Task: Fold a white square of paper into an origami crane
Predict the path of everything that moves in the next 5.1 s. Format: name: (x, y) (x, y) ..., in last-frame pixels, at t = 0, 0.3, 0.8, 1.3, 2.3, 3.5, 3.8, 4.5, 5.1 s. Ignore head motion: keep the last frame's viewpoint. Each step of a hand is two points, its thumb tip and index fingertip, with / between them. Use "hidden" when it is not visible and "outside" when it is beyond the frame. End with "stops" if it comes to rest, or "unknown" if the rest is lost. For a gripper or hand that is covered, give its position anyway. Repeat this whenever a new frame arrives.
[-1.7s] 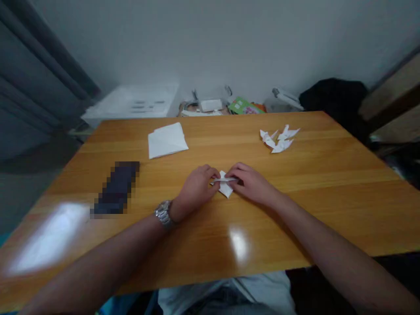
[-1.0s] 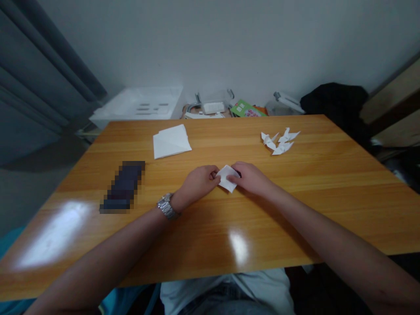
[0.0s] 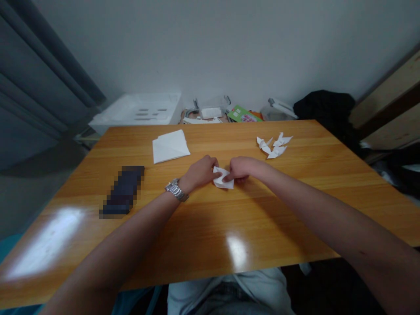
partly folded white origami paper: (223, 178) (223, 178) (224, 182) (224, 182) (227, 180) (228, 177) (227, 181) (228, 184) (229, 185)
left hand: (219, 173)/(217, 169) (219, 175)/(217, 170) (219, 179)/(215, 177) (220, 180)/(221, 178) (226, 179)/(227, 176) (221, 176)/(222, 172) (222, 178)/(223, 179) (228, 177)/(225, 177) (227, 177)/(225, 179)
right hand: (224, 182)/(237, 183) (223, 182)/(234, 183) (227, 185)/(234, 185) (228, 179)/(228, 179) (232, 174)/(230, 176) (233, 174)/(230, 170) (233, 177)/(231, 175) (232, 180)/(229, 171) (233, 175)/(233, 175)

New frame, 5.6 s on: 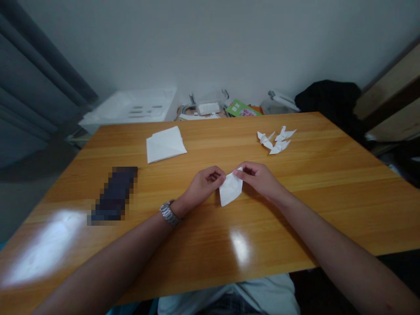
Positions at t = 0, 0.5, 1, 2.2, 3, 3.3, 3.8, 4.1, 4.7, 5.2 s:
partly folded white origami paper: (230, 186) (230, 193) (226, 195) (223, 194) (223, 198) (221, 200) (230, 182) (228, 176) (229, 184) (230, 180)
left hand: (227, 177)/(225, 180) (229, 180)/(228, 183) (229, 180)/(226, 182) (229, 178)/(225, 179) (230, 180)/(227, 182) (228, 182)/(226, 183) (230, 180)/(228, 174) (225, 175)/(221, 166) (227, 182)/(230, 173) (222, 172)/(223, 169)
right hand: (233, 173)/(234, 176) (232, 176)/(233, 176) (231, 176)/(229, 179) (231, 177)/(231, 177) (231, 177)/(231, 181) (231, 181)/(230, 183) (241, 167)/(242, 170) (240, 166)/(242, 169) (230, 181)/(232, 182) (231, 178)/(232, 177)

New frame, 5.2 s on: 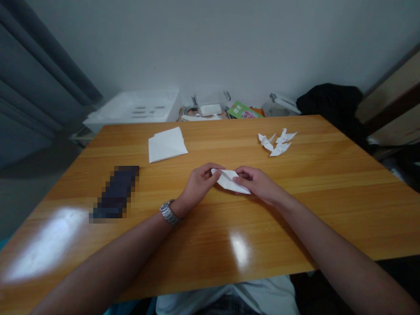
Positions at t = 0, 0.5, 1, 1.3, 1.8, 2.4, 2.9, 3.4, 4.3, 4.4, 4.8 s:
left hand: (222, 172)/(223, 170) (219, 168)/(220, 166) (218, 168)/(220, 167) (226, 174)/(224, 170) (221, 169)/(221, 171) (224, 177)/(225, 175) (230, 178)/(229, 179) (230, 180)/(229, 181) (227, 174)/(226, 174) (225, 171)/(225, 172) (218, 165)/(224, 170)

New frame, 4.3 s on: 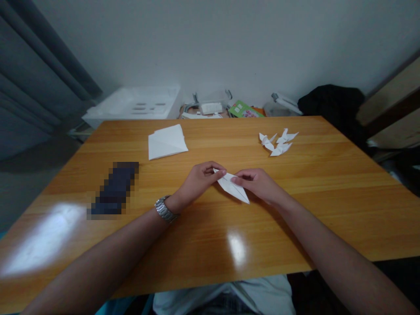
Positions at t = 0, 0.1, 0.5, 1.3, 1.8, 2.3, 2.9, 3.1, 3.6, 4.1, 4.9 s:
partly folded white origami paper: (232, 186) (233, 184) (231, 182) (233, 184) (233, 184) (233, 185) (233, 189) (231, 188) (231, 190) (232, 181) (234, 171)
left hand: (227, 173)/(225, 173) (225, 169)/(225, 171) (218, 164)/(224, 169) (225, 168)/(224, 171) (214, 157)/(224, 169) (227, 173)/(225, 176) (232, 181)/(229, 184) (229, 180)/(227, 183) (229, 180)/(229, 181) (226, 177)/(225, 179) (222, 170)/(219, 179)
right hand: (231, 180)/(230, 184) (232, 178)/(230, 180) (232, 177)/(230, 179) (233, 177)/(231, 181) (233, 177)/(231, 181) (232, 178)/(231, 182) (231, 181)/(230, 186) (232, 181)/(230, 184) (231, 182)/(230, 185) (237, 175)/(235, 179) (245, 166)/(243, 170)

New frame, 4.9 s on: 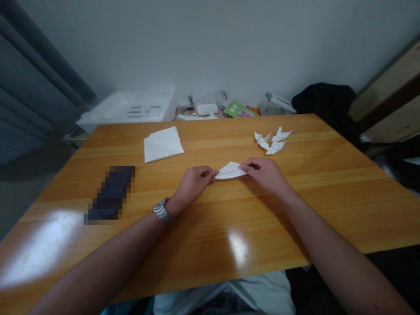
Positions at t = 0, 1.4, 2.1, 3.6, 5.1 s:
partly folded white origami paper: (230, 171) (225, 178) (227, 173) (227, 175) (225, 180)
left hand: (218, 171)/(216, 179) (220, 173)/(218, 175) (224, 176)/(221, 176) (223, 175)/(224, 169) (223, 174)/(222, 176)
right hand: (240, 166)/(239, 170) (231, 172)/(230, 168) (231, 173)/(225, 167) (233, 170)/(228, 167) (230, 175)/(225, 172)

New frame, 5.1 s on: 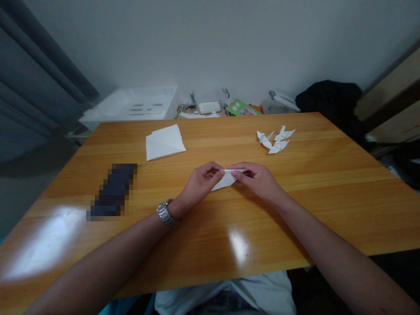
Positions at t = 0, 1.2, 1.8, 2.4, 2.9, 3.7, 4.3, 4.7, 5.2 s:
partly folded white origami paper: (226, 179) (226, 182) (228, 184) (228, 183) (229, 186) (229, 187) (230, 193) (231, 195) (230, 196)
left hand: (225, 173)/(223, 175) (230, 178)/(226, 176) (232, 181)/(226, 178) (232, 180)/(226, 178) (232, 183)/(229, 180) (233, 183)/(230, 180) (234, 182)/(231, 185) (235, 184)/(234, 186) (234, 184)/(230, 189)
right hand: (232, 174)/(227, 170) (237, 169)/(232, 169) (238, 165)/(233, 168) (240, 167)/(239, 166) (239, 165)/(239, 168) (238, 168)/(239, 167) (235, 170)/(238, 174) (237, 169)/(238, 174) (234, 171)/(235, 176)

